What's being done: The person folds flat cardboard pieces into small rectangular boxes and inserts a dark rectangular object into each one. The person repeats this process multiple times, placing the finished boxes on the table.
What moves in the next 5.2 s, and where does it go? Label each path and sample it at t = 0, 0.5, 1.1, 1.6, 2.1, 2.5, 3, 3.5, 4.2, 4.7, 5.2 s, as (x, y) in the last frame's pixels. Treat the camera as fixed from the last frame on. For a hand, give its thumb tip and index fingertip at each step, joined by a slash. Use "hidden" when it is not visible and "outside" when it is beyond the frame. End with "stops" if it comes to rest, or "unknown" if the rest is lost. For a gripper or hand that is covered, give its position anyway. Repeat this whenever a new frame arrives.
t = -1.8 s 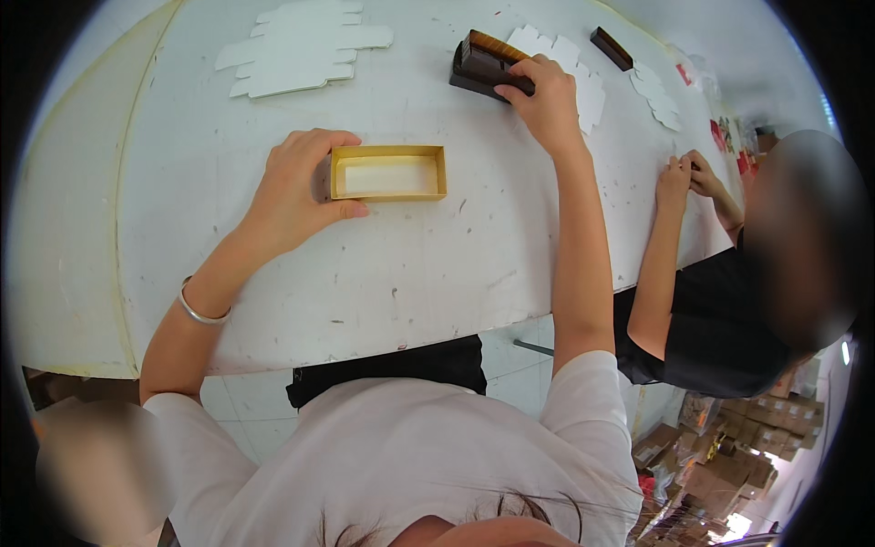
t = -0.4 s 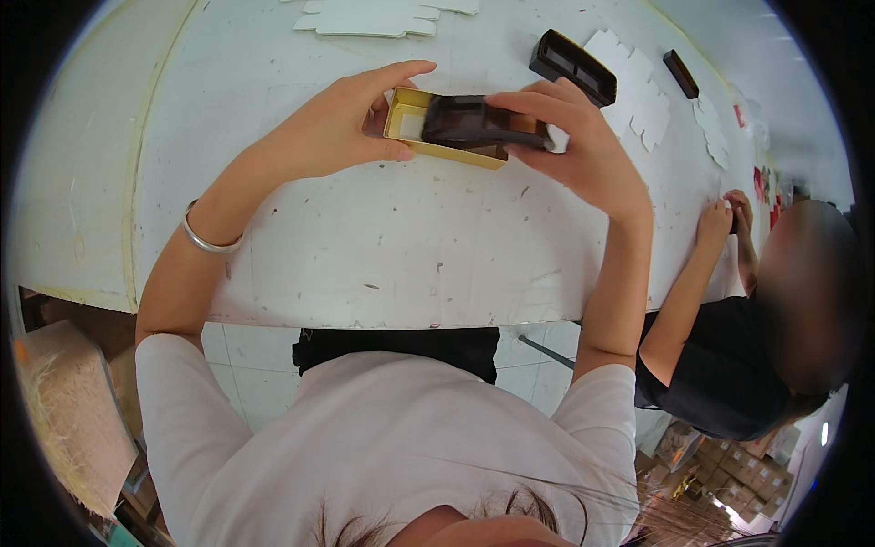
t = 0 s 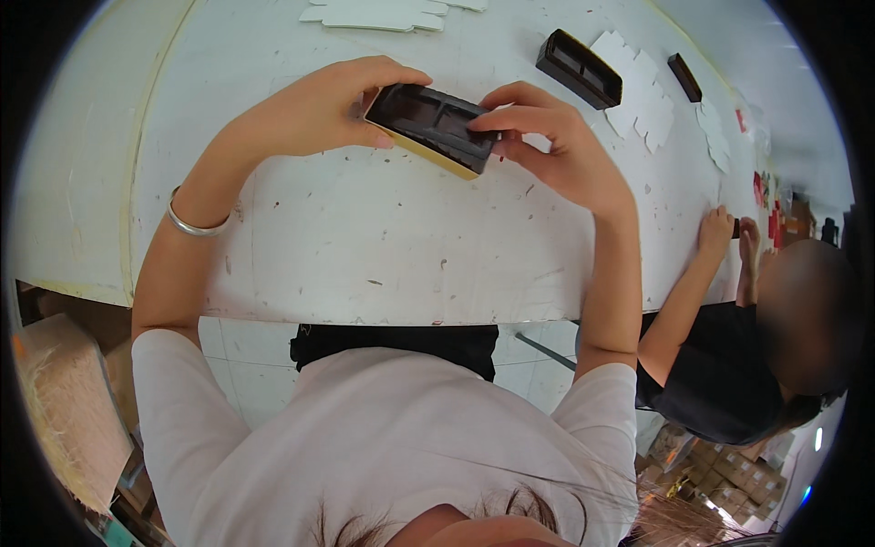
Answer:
gold cardboard box: (425, 135) (414, 136) (424, 132) (683, 81) (696, 91) (696, 91) hidden hidden hidden hidden hidden
dark brown plastic tray insert: (432, 122) (421, 123) (429, 122) (692, 81) (702, 88) (702, 88) hidden hidden hidden hidden hidden
white and gold foldable cardboard box: (380, 10) (380, 10) (380, 10) (380, 10) (380, 10) outside outside outside (458, 211) (440, 258) (430, 259)
left hand: (384, 148)/(423, 85) (399, 141)/(426, 80) (401, 131)/(427, 67) (391, 63)/(402, 53) (386, 42)/(387, 8) (367, 32)/(379, 17) (361, 10)/(362, 9) (379, 2)/outside (369, 254)/(406, 246) (423, 314)/(424, 302) (410, 333)/(418, 315)
right hand: (502, 148)/(473, 128) (464, 187)/(457, 124) (444, 176)/(452, 121) (679, 92)/(697, 94) (644, 86)/(655, 71) (488, 80)/(490, 52) (492, 72)/(505, 34) (494, 54)/(491, 23) (525, 262)/(522, 254) (469, 311)/(483, 298) (461, 327)/(468, 311)

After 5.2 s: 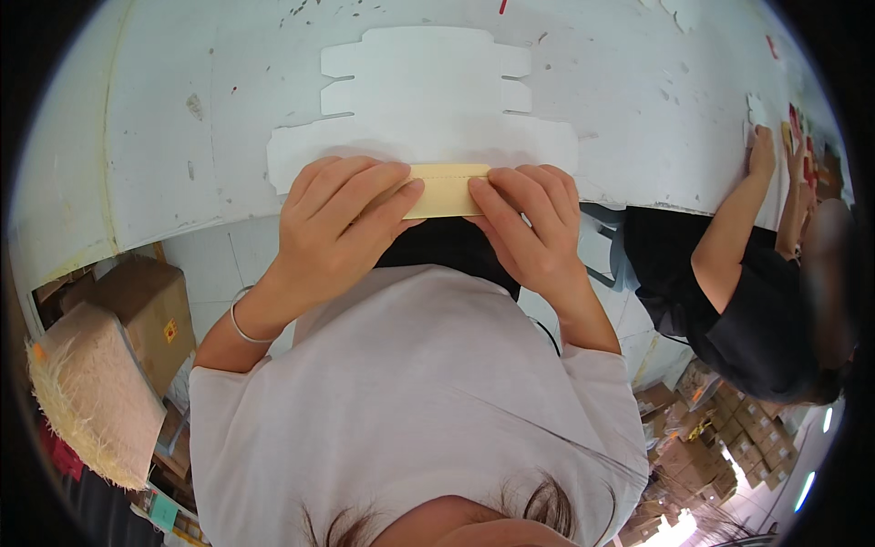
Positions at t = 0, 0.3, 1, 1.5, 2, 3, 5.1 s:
white and gold foldable cardboard box: (424, 120) (421, 117) (421, 106) (420, 147) (403, 134) (385, 126) (393, 93)
left hand: (408, 218)/(413, 189) (401, 216)/(398, 193) (404, 161)/(392, 152) (362, 128)/(381, 73) (405, 82)/(446, 59) (374, 175)/(385, 143) (410, 191)/(417, 140)
right hand: (474, 210)/(480, 183) (473, 213)/(477, 185) (481, 174)/(457, 146) (454, 257)/(444, 201) (452, 158)/(457, 142) (443, 162)/(435, 151) (445, 171)/(433, 154)

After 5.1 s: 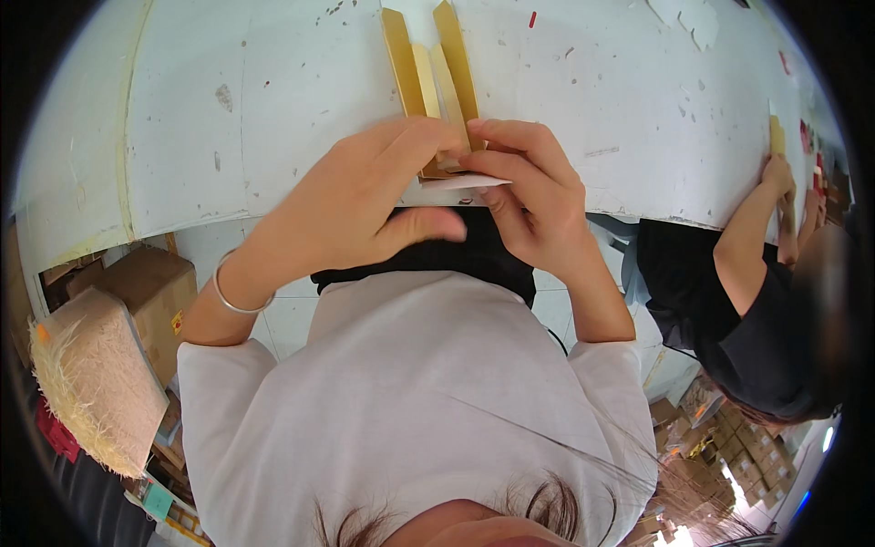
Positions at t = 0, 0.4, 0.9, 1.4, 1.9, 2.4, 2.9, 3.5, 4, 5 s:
white and gold foldable cardboard box: (437, 98) (436, 89) (434, 92) (506, 10) hidden hidden hidden (463, 60) (466, 73) (456, 43)
left hand: (446, 194)/(454, 145) (440, 140)/(439, 121) (424, 178)/(438, 165) (415, 76)/outside unknown
right hand: (477, 177)/(468, 159) (468, 168)/(469, 144) (472, 177)/(470, 165) (516, 114)/(517, 83) unknown

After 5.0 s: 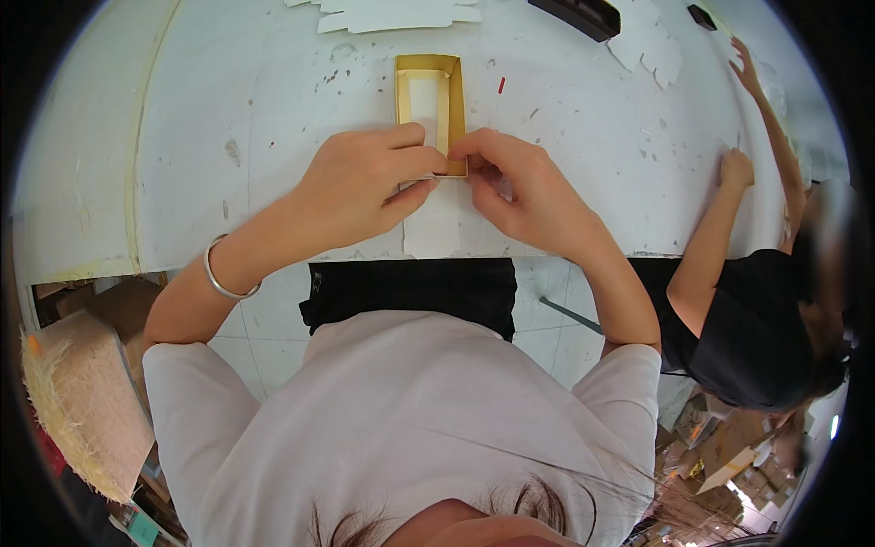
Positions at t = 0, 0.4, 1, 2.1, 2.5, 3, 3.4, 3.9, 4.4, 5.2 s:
white and gold foldable cardboard box: (429, 116) (455, 2) outside outside outside outside (618, 8) outside outside outside
left hand: (423, 184)/(433, 173) (442, 30)/(446, 20) (551, 2)/outside outside outside outside (547, 12)/outside (563, 42)/outside outside (582, 16)/outside
right hand: (478, 182)/(451, 154) (480, 84)/outside (547, 6)/outside (531, 32)/outside (523, 41)/outside (535, 18)/outside (568, 27)/outside (610, 25)/outside (558, 14)/outside (610, 14)/outside

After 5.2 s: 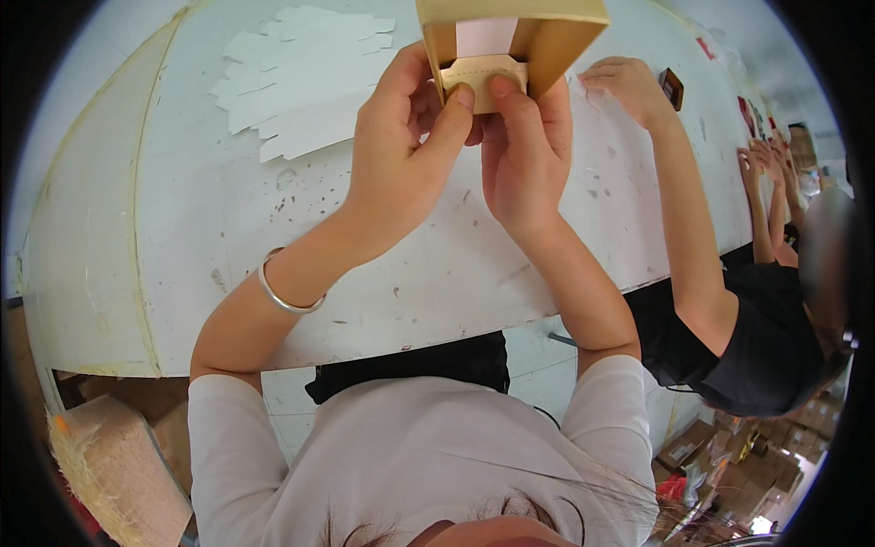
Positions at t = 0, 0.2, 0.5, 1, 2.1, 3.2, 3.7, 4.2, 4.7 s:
white and gold foldable cardboard box: (495, 41) (527, 49) (491, 47) (417, 128) (395, 178) (382, 195) (379, 205) (380, 211) (357, 217)
dark brown plastic tray insert: (519, 55) (519, 55) (519, 55) (519, 55) (482, 55) (448, 175) (466, 178) (396, 197) (375, 201)
left hand: (469, 97)/(467, 54) (484, 94)/(482, 55) (479, 96)/(473, 63) (403, 177)/(366, 59) (382, 215)/(379, 146) (380, 222)/(387, 135) (369, 225)/(390, 144) (370, 226)/(395, 153) (365, 224)/(387, 154)
right hand: (500, 79)/(499, 41) (517, 76)/(514, 49) (494, 82)/(492, 54) (461, 112)/(434, 107) (510, 87)/(511, 49) (475, 144)/(475, 142) (490, 145)/(484, 145) (430, 182)/(433, 151) (470, 208)/(427, 185)

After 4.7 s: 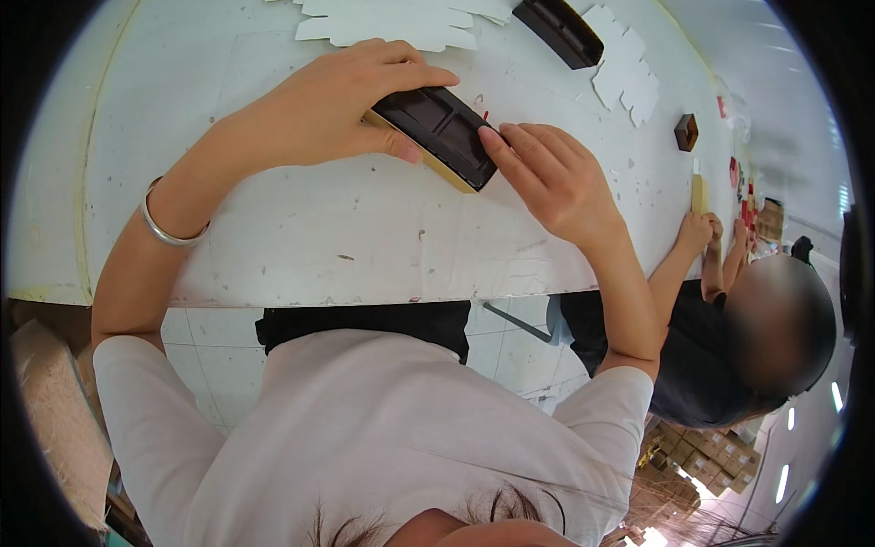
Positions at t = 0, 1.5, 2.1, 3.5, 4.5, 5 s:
white and gold foldable cardboard box: (428, 142) (490, 115) outside hidden hidden hidden
dark brown plastic tray insert: (437, 130) (479, 102) hidden hidden hidden hidden
white and gold flat cardboard blank: (387, 18) (387, 18) (387, 18) (401, 114) (466, 91) (417, 150)
left hand: (392, 151)/(451, 84) (417, 155)/(461, 64) unknown
right hand: (511, 170)/(485, 133) (493, 154)/(506, 89) (444, 55)/outside (441, 156)/(441, 144) (451, 154)/(456, 128) (510, 226)/(501, 204)

